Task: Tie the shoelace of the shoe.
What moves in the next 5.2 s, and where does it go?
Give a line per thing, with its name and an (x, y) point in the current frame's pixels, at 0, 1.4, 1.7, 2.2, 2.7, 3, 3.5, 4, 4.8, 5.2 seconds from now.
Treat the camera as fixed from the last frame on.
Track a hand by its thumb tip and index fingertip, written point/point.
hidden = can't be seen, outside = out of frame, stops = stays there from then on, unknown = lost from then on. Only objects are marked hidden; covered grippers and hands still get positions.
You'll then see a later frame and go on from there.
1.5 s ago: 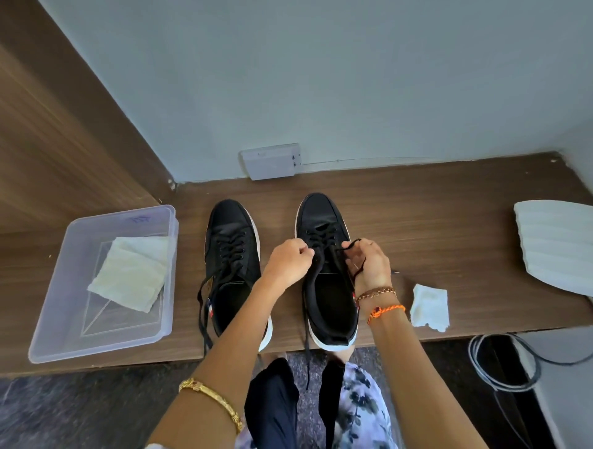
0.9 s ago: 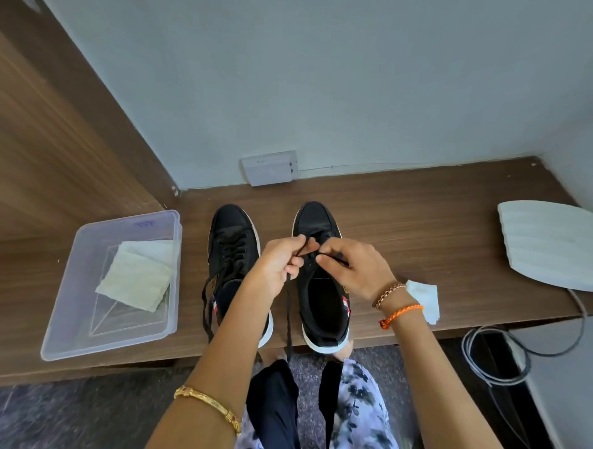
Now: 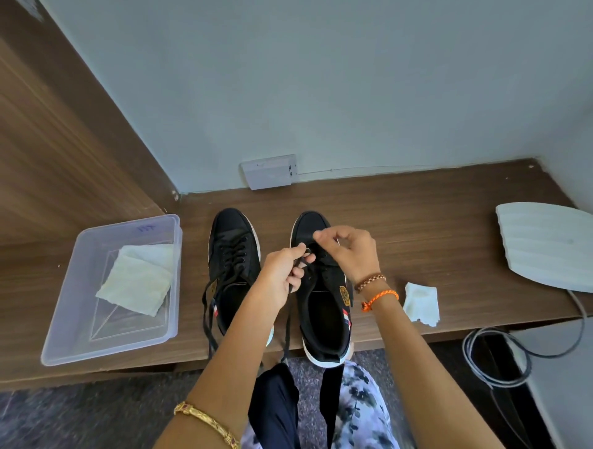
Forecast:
left hand: (304, 246)/(308, 255) (307, 248)/(318, 250) (312, 246)/(321, 247) (239, 241)/(230, 243) (217, 258)/(195, 261) (305, 268)/(304, 252) (287, 270)/(293, 276) (306, 257)/(321, 254) (312, 272)/(311, 258) (313, 265)/(311, 255)
right hand: (314, 235)/(315, 237) (323, 233)/(330, 247) (317, 265)/(318, 269) (353, 270)/(361, 276) (359, 271)/(360, 261) (325, 273)/(328, 268) (347, 268)/(345, 286) (324, 252)/(315, 253) (316, 261)/(311, 252) (316, 264)/(307, 261)

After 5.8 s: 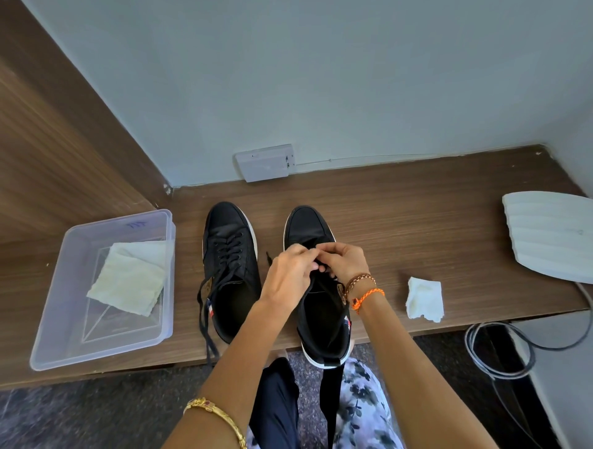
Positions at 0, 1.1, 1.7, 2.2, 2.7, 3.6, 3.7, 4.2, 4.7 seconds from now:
black sneaker with white sole: (232, 272) (232, 272) (232, 272) (232, 272) (211, 292) (185, 302) (182, 306) (177, 313) (195, 295)
left hand: (311, 262)/(317, 250) (296, 257)/(297, 256) (277, 258)/(276, 257) (247, 252)/(249, 242) (213, 298)/(209, 278) (172, 263)/(186, 265) (170, 264)/(184, 266) (166, 265)/(178, 271) (185, 255)/(192, 272)
right hand: (316, 253)/(314, 250) (331, 257)/(328, 257) (344, 272)/(341, 273) (340, 258)/(338, 242) (247, 291)/(237, 270) (253, 272)/(246, 273) (247, 268)/(248, 281) (302, 236)/(299, 260) (243, 272)/(248, 246)

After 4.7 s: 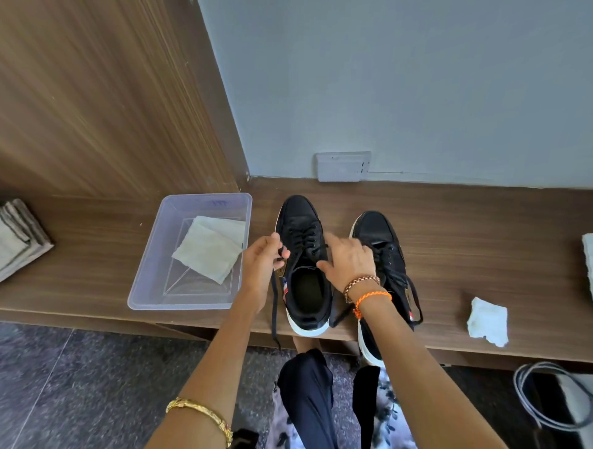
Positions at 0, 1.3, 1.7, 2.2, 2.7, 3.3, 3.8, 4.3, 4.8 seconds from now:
left hand: (276, 233)/(283, 248) (282, 267)/(278, 270) (290, 256)/(294, 262) (295, 256)/(300, 248) (304, 254)/(303, 246) (308, 254)/(308, 247) (302, 250)/(305, 246) (305, 245)/(305, 249) (307, 247)/(310, 254)
right hand: (319, 258)/(325, 237) (318, 246)/(319, 265) (331, 242)/(326, 248) (313, 248)/(302, 244) (311, 249)/(311, 245) (309, 262)/(315, 240) (316, 256)/(309, 248) (311, 266)/(310, 262) (303, 263)/(308, 248)

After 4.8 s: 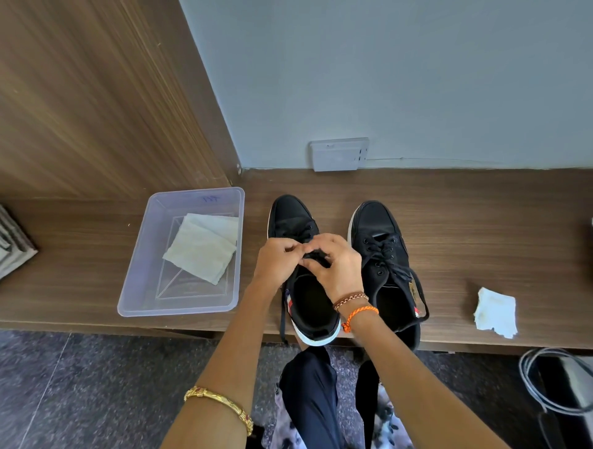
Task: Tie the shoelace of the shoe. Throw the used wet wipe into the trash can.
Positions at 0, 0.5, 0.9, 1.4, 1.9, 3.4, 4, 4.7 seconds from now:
left hand: (304, 243)/(308, 250) (281, 248)/(277, 250) (271, 249)/(265, 253) (281, 250)/(280, 250) (281, 260)/(281, 255) (345, 378)/(333, 350) (461, 366)/(451, 345) (474, 307)/(468, 300)
right hand: (301, 260)/(305, 244) (326, 258)/(326, 260) (335, 258)/(336, 261) (319, 266)/(322, 267) (327, 260)/(326, 264) (409, 371)/(400, 351) (529, 358)/(504, 345) (497, 310)/(513, 308)

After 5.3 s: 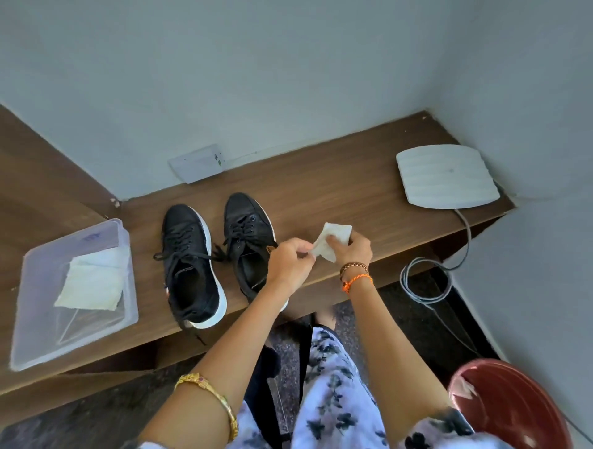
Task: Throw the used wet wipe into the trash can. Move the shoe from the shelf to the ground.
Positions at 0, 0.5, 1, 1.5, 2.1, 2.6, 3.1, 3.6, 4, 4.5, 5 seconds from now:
used white wet wipe: (332, 241) (373, 256) (433, 244) (521, 325) outside (483, 447) (468, 415) stops
left hand: (312, 252)/(314, 245) (327, 301)/(334, 301) (409, 250)/(407, 252) (497, 290)/(490, 297) (523, 399)/(518, 403) (502, 397)/(500, 409) (504, 391)/(495, 395) (474, 316)/(470, 312) (302, 256)/(299, 248) (167, 268)/(173, 260) (161, 275)/(170, 269)
right hand: (329, 235)/(334, 240) (374, 264)/(377, 260) (446, 232)/(450, 237) (563, 315)/(568, 326) outside (529, 444)/outside (523, 441)/(521, 448) (537, 345)/(526, 336) (376, 270)/(365, 262) (224, 285)/(213, 256) (222, 312)/(210, 273)

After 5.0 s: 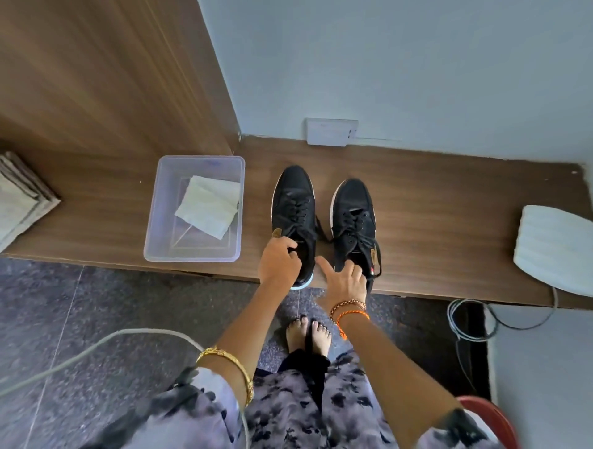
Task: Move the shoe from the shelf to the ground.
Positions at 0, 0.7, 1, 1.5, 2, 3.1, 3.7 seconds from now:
black sneaker with white sole: (353, 233) (338, 224) (338, 223) (373, 298) (402, 366) (360, 334) (339, 259)
black sneaker with white sole: (294, 222) (291, 222) (291, 222) (326, 301) (352, 368) (326, 338) (310, 255)
left hand: (290, 248)/(294, 241) (283, 258)/(285, 251) (283, 266)/(285, 258) (323, 283)/(327, 274) (366, 366)/(368, 365) (290, 329)/(291, 327) (282, 308)/(282, 297)
right hand: (321, 294)/(320, 256) (313, 281)/(297, 264) (305, 284)/(303, 268) (338, 375)/(344, 353) outside/(373, 431) (332, 389)/(337, 377) (308, 296)/(312, 284)

